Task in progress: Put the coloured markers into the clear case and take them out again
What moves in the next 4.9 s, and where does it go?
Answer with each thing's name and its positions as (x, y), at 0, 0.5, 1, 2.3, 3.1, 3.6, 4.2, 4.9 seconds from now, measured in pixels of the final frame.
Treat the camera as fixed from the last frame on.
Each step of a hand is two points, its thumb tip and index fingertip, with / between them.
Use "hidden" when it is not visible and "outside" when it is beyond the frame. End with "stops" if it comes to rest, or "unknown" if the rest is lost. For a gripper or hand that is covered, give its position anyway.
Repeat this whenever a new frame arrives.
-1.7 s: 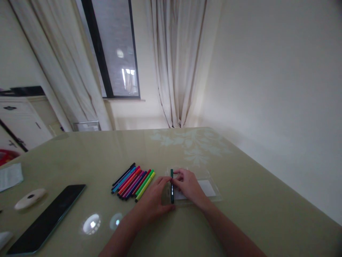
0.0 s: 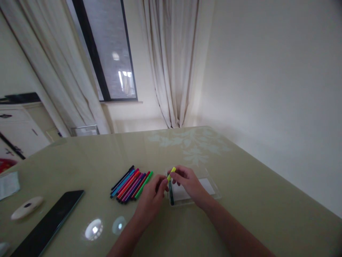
yellow marker: (167, 179) (170, 174) (167, 176) (172, 187) stops
light green marker: (144, 185) (144, 185) (144, 185) (144, 185) (153, 177) (168, 179) (180, 177) (177, 187)
left hand: (168, 180)/(170, 183) (167, 180)/(168, 177) (164, 180)/(165, 180) (177, 209)/(177, 186) (155, 179)/(155, 182) (171, 182)/(172, 183) (178, 195)/(176, 182) (178, 207)/(181, 189)
right hand: (170, 173)/(169, 175) (177, 167)/(173, 166) (175, 168)/(172, 164) (177, 182)/(173, 182) (174, 174)/(173, 179) (176, 166)/(176, 171) (180, 165)/(179, 167) (178, 180)/(176, 180)

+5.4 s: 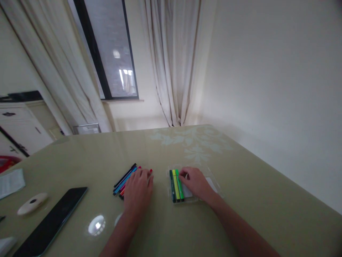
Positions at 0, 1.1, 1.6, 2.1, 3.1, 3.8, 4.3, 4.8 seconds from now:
red marker: (150, 173) (177, 173) (183, 184) (183, 184) (183, 181) stops
dark blue marker: (139, 185) (139, 185) (139, 185) (139, 185) (176, 172) (184, 171) (187, 183) (186, 184)
left hand: (153, 177)/(152, 178) (177, 184)/(177, 181) (180, 203)/(183, 184) (178, 196)/(180, 184) (173, 179)/(173, 178) (181, 195)/(180, 180) (182, 202)/(187, 186) (180, 202)/(189, 189)
right hand: (181, 177)/(179, 179) (179, 166)/(177, 163) (181, 176)/(180, 173) (182, 176)/(183, 179) (181, 162)/(179, 164) (185, 163)/(181, 160) (186, 174)/(182, 168) (185, 175)/(184, 176)

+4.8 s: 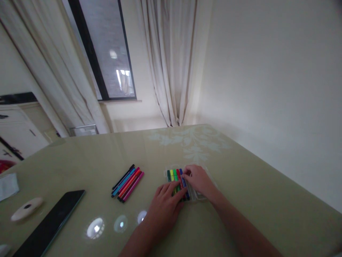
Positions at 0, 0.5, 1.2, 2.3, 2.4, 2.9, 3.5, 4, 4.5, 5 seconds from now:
clear plastic marker case: (191, 185) (191, 185) (191, 185) (191, 185) (191, 185) (187, 184) (177, 183) stops
pink marker: (133, 187) (147, 184) (170, 178) (187, 182) (186, 184) (184, 181) (170, 176) stops
brown marker: (130, 186) (130, 186) (130, 186) (130, 186) (130, 186) (130, 186) (137, 176) (167, 177) (169, 175) (181, 182)
left hand: (179, 202)/(188, 189) (146, 177)/(146, 178) (168, 176)/(170, 183) (182, 202)/(187, 188) (182, 202)/(186, 187) (181, 202)/(187, 188) (136, 177)/(137, 177) (167, 176)/(170, 175) (170, 178)/(170, 175) (179, 199)/(183, 182)
right hand: (184, 175)/(183, 176) (184, 173)/(183, 175) (174, 172)/(172, 171) (182, 171)/(181, 174) (181, 172)/(180, 171) (182, 176)/(182, 177) (181, 180)/(177, 179) (171, 171)/(170, 175) (177, 165)/(175, 163) (179, 173)/(178, 171)

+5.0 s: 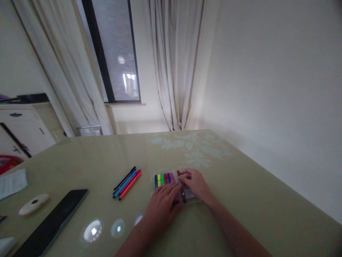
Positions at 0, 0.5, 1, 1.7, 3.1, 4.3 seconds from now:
orange marker: (130, 186) (130, 186) (130, 186) (144, 181) (176, 175) (185, 185)
left hand: (179, 204)/(183, 187) (180, 203)/(185, 190) (179, 203)/(184, 192) (140, 182)/(140, 184) (175, 184)/(174, 180) (155, 181)/(158, 177)
right hand: (180, 177)/(179, 176) (179, 180)/(178, 180) (180, 182)/(177, 182) (180, 176)/(177, 180) (179, 169)/(175, 168) (182, 177)/(183, 180)

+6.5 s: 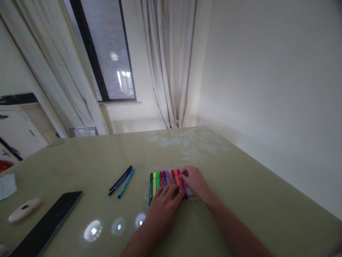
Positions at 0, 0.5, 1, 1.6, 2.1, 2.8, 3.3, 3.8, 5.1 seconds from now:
light blue marker: (126, 183) (129, 177) (170, 177) (183, 184) (180, 186) stops
dark purple marker: (120, 182) (120, 182) (120, 182) (120, 182) (120, 182) (148, 172) (187, 171) (183, 185) (183, 187)
black marker: (120, 178) (120, 178) (120, 178) (120, 178) (120, 178) (120, 178) (120, 178) (120, 178) (168, 178)
left hand: (175, 201)/(186, 192) (128, 181)/(126, 182) (169, 184)/(170, 183) (175, 201)/(184, 189) (173, 194)/(177, 184) (147, 175)/(149, 175) (179, 200)/(182, 186) (176, 200)/(185, 189) (170, 182)/(170, 182)
right hand: (181, 175)/(181, 178) (181, 170)/(181, 173) (171, 171)/(171, 176) (181, 174)/(181, 174) (182, 175)/(182, 177) (175, 172)/(175, 175) (186, 162)/(186, 165) (181, 174)/(183, 176) (172, 170)/(170, 173)

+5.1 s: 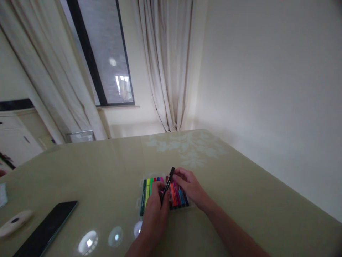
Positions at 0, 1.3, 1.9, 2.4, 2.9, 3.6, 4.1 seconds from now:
clear plastic marker case: (167, 194) (167, 194) (165, 192) (161, 184) (163, 184) (159, 183) (158, 182)
black marker: (167, 185) (186, 187) (186, 187) hidden hidden hidden hidden
left hand: (170, 188)/(169, 188) (160, 187)/(158, 183) (142, 173)/(145, 175) (166, 190)/(164, 171) stops
right hand: (171, 175)/(169, 178) (188, 170)/(187, 178) (186, 165)/(184, 174) (172, 177)/(168, 171) (170, 190)/(159, 184) stops

